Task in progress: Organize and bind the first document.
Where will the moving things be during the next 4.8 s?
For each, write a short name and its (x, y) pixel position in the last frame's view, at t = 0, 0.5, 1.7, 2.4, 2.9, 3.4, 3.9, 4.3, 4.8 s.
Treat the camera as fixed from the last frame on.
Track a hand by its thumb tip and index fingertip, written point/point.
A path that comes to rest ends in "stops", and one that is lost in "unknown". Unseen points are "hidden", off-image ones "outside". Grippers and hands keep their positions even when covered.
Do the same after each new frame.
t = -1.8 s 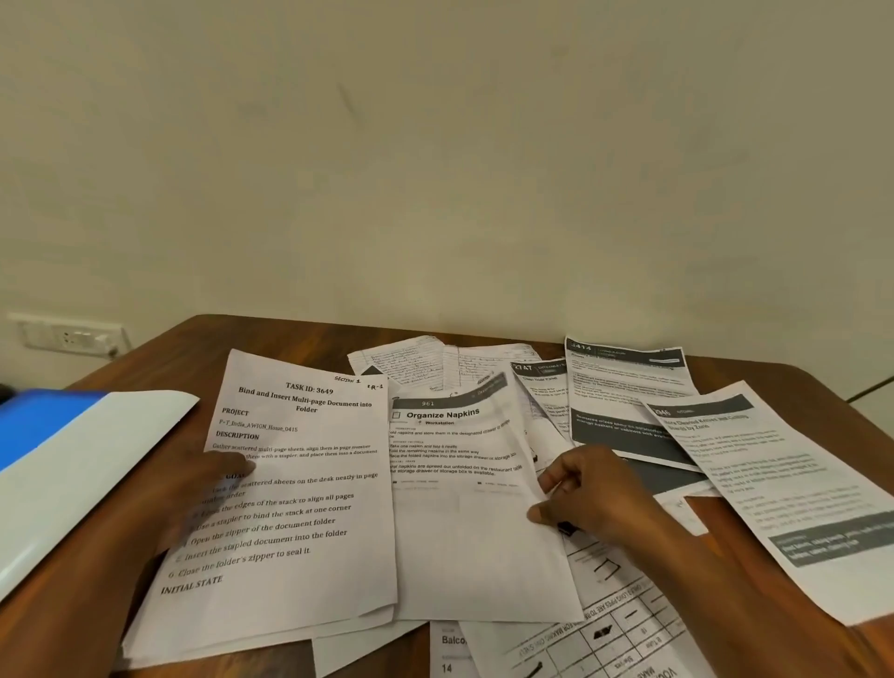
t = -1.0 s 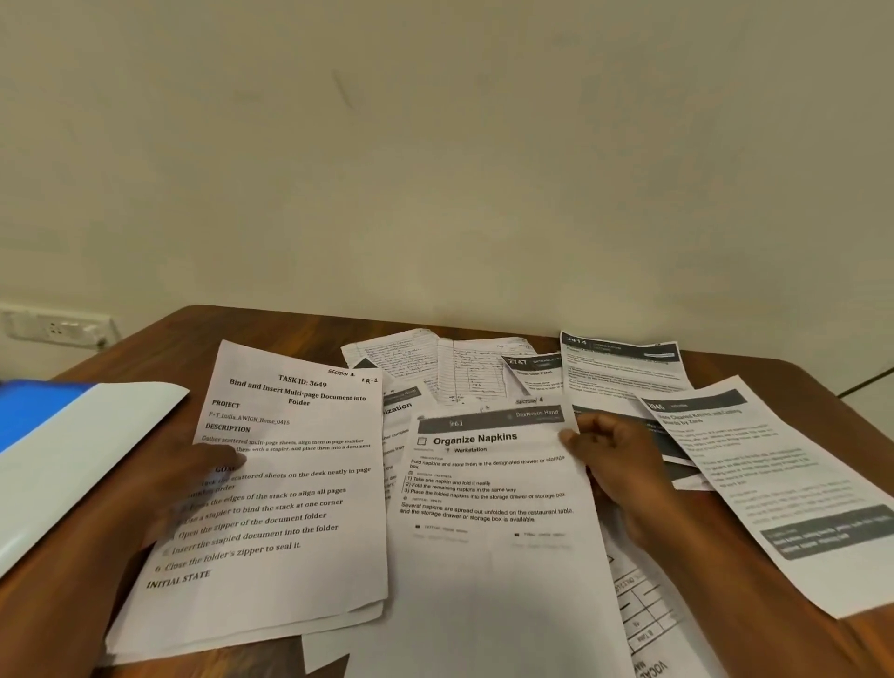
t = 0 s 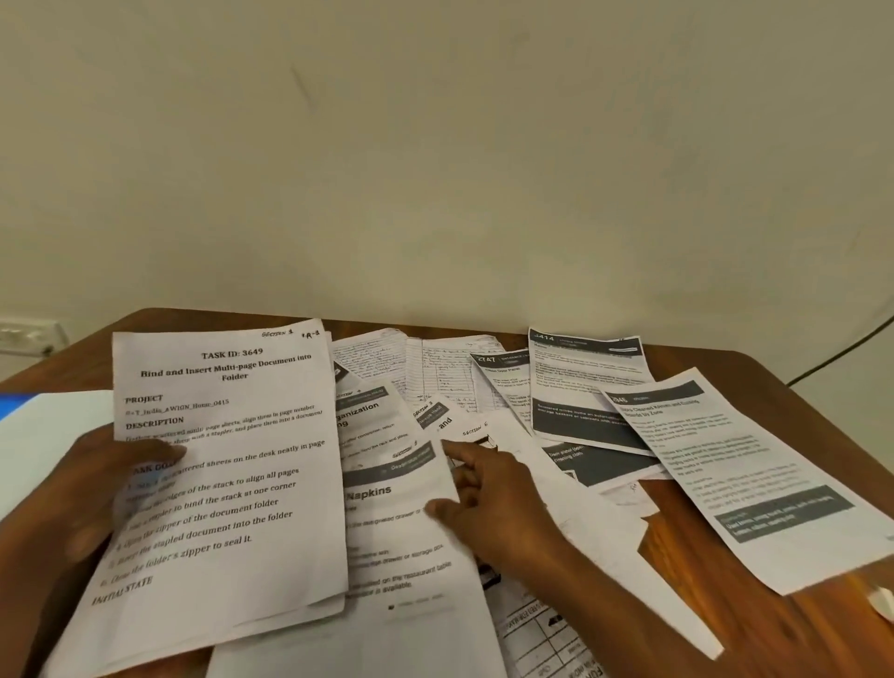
paper stack headed Task ID 3649: (223, 482) (200, 489) (326, 520) (339, 507) (352, 502) (357, 509) (353, 517) (350, 517) (345, 522)
Organize Napkins sheet: (391, 566) (384, 571) (474, 514) (481, 570) stops
left hand: (158, 463)/(170, 459) (162, 470)/(159, 452) (264, 489)/(295, 457) (302, 488)/(306, 452) (310, 495)/(315, 452) (312, 507)/(324, 452) (312, 504)/(325, 453) (313, 493)/(325, 451) (314, 492)/(325, 452)
right hand: (428, 506)/(424, 447) (450, 517)/(454, 447) (514, 495)/(503, 431) (442, 455)/(468, 445) (447, 454)/(456, 448) (467, 441)/(477, 431) (457, 457)/(464, 451) (459, 463)/(468, 452) (446, 484)/(441, 472)

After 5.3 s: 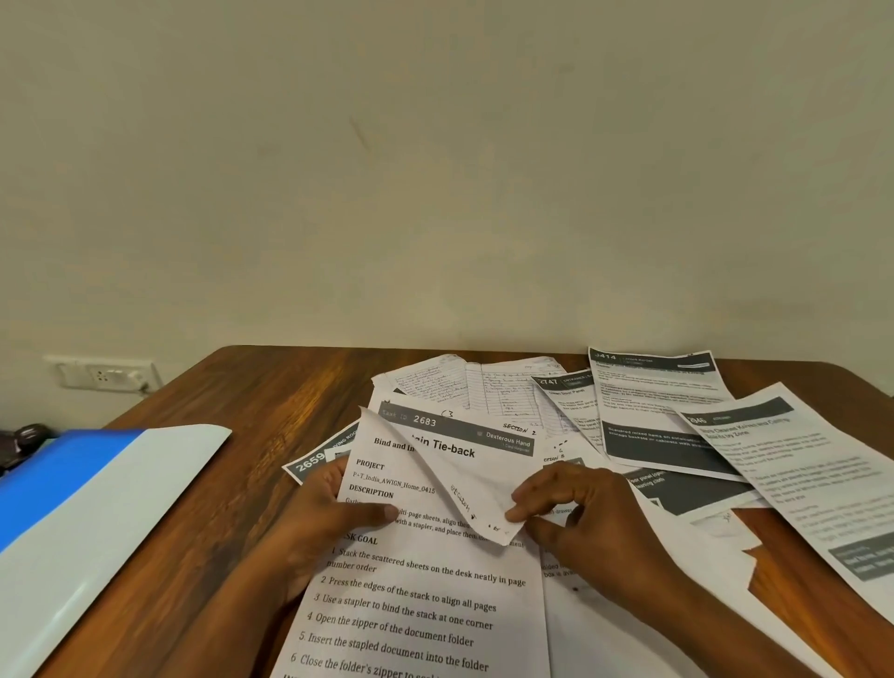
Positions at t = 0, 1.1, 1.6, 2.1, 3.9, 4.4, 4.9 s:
paper stack headed Task ID 3649: (426, 556) (434, 549) (412, 504) hidden hidden hidden (441, 506)
2946 Kitchen sheet: (817, 492) (817, 492) (817, 492) (817, 492) hidden hidden (824, 537)
left hand: (397, 520)/(398, 479) (395, 520)/(398, 477) (375, 495)/(374, 472) unknown
right hand: (522, 531)/(512, 518) (539, 505)/(543, 487) (581, 468)/(595, 431) unknown

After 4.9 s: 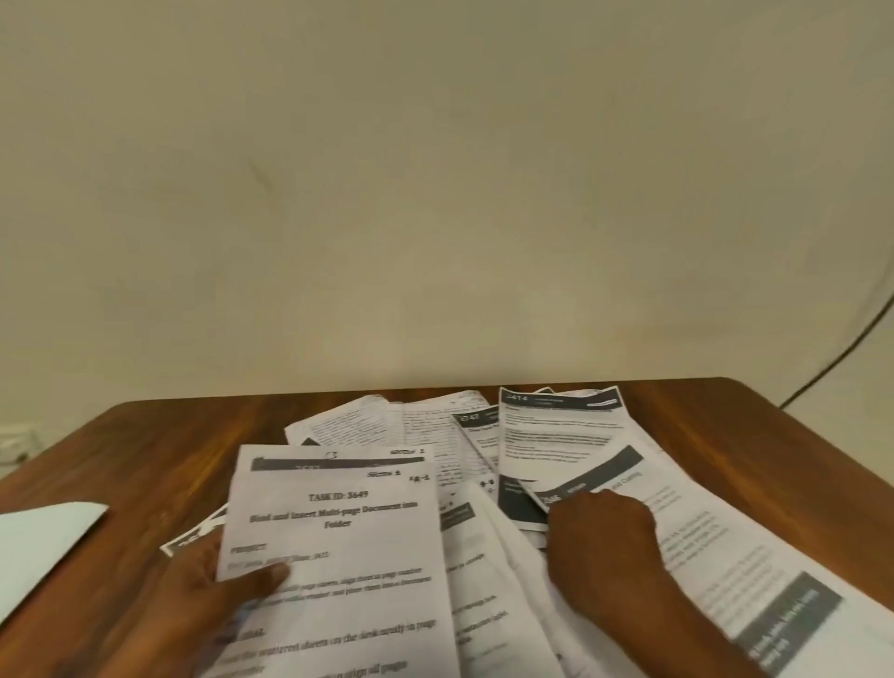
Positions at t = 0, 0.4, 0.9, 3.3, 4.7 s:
paper stack headed Task ID 3649: (332, 576) (330, 587) (329, 618) hidden (308, 619)
2946 Kitchen sheet: (712, 559) (682, 550) (649, 560) hidden hidden
left hand: (305, 580)/(296, 537) (286, 599)/(287, 553) (283, 568)/(267, 523) unknown
right hand: (565, 532)/(569, 531) (541, 521)/(538, 515) (581, 484)/(616, 475) unknown

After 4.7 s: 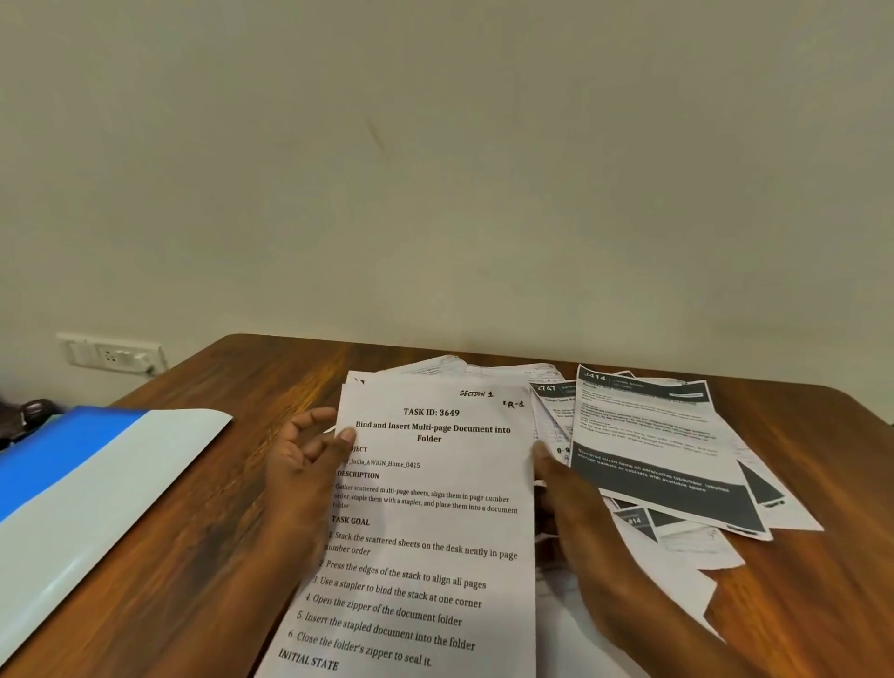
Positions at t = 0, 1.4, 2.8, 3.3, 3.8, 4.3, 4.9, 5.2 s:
paper stack headed Task ID 3649: (419, 531) (459, 505) (451, 500) (450, 499) (454, 498) (454, 482) (454, 480) (439, 486)
3414 Living Room sheet: (654, 445) (654, 445) (695, 477) (704, 479) (763, 445) (764, 400) (780, 404) (683, 476)
left hand: (355, 432)/(335, 413) (396, 456)/(411, 455) (405, 458)/(412, 454) (402, 457)/(410, 454) (409, 452)/(413, 449) (404, 458)/(410, 454) (406, 453)/(411, 448) (404, 459)/(413, 457)
right hand: (527, 453)/(500, 490) (544, 453)/(535, 471) (726, 492)/(759, 463) (796, 447)/(788, 464) (863, 406)/(858, 384) outside/(880, 286) outside (742, 343)/(718, 356)

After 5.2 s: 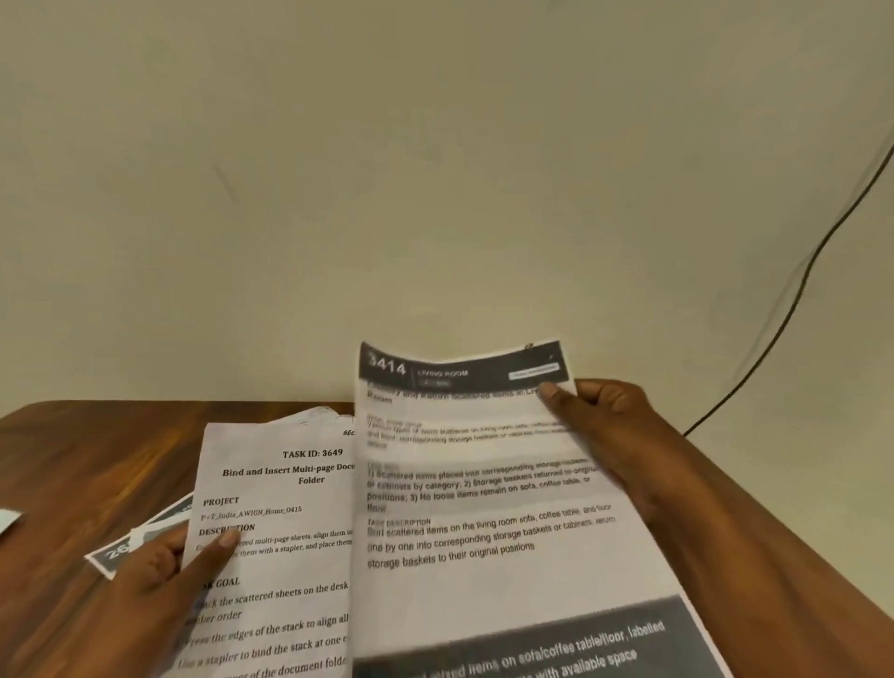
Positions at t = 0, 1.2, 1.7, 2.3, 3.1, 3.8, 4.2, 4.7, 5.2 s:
paper stack headed Task ID 3649: (286, 562) (262, 573) (276, 576) (324, 592) (337, 600) (339, 595) (316, 584) (315, 593) (313, 598)
3414 Living Room sheet: (496, 517) (485, 557) (477, 569) (455, 584) hidden hidden hidden hidden hidden
2747 Entrance/Balcony sheet: (442, 455) (442, 455) (442, 455) (442, 455) (442, 455) (442, 455) (516, 484) (540, 541) (543, 564)
left hand: (243, 539)/(256, 534) (194, 519)/(209, 512) (205, 524)/(221, 508) (254, 542)/(268, 519) (266, 547)/(273, 520) (278, 560)/(291, 543) (257, 554)/(267, 542) (259, 554)/(268, 546) (263, 560)/(271, 557)
right hand: (546, 388)/(533, 399) (531, 444)/(517, 454) (504, 453)/(491, 460) (439, 465)/(422, 464) (403, 521)/(397, 504) (400, 526)/(396, 502) (434, 516)/(460, 492) (448, 571)/(486, 561) (531, 520)/(564, 479)

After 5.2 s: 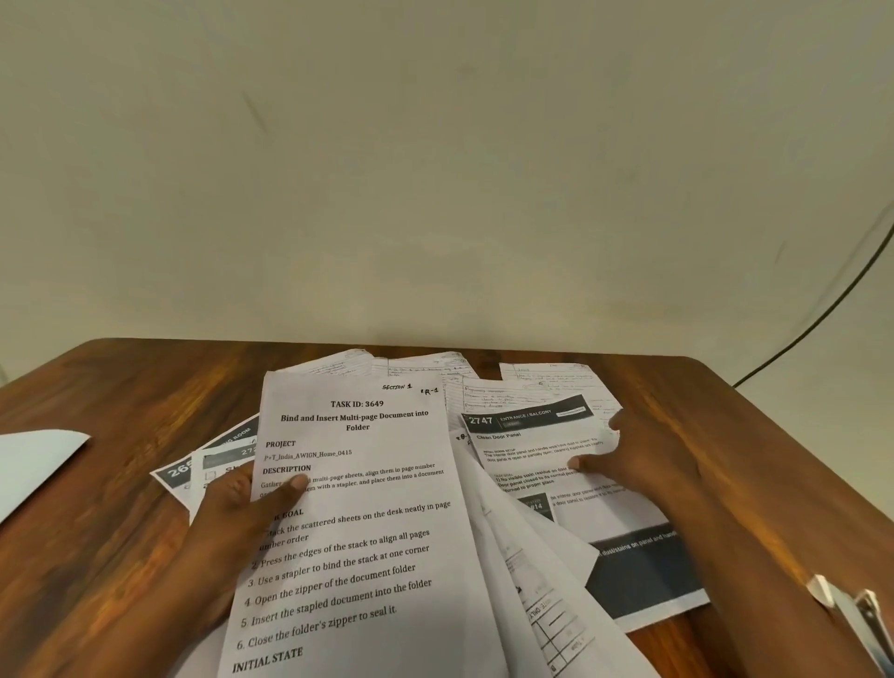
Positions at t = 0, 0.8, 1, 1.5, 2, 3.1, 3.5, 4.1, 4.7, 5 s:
paper stack headed Task ID 3649: (356, 520) (357, 517) (357, 512) (358, 510) (357, 511) (345, 518) (343, 494) (360, 509) (365, 507) (376, 521)
2747 Entrance/Balcony sheet: (580, 503) (566, 480) (568, 473) (570, 444) (609, 384) (519, 492) (535, 489) (524, 496) (499, 506) (503, 536)
left hand: (309, 483)/(316, 481) (308, 485)/(315, 480) (307, 486)/(313, 482) (308, 485)/(313, 481) (306, 479)/(311, 472) (296, 470)/(303, 457) (280, 459)/(292, 433) (302, 472)/(313, 448) (301, 471)/(308, 447) (316, 478)/(324, 455)
right hand: (569, 461)/(605, 423) (599, 404)/(597, 417) (595, 404)/(590, 414) (619, 376)/(607, 387) (679, 322)/(667, 327) (555, 422)/(553, 413) (555, 428)/(550, 421) (512, 402)/(501, 400) (485, 416)/(472, 411) (474, 418)/(458, 423)

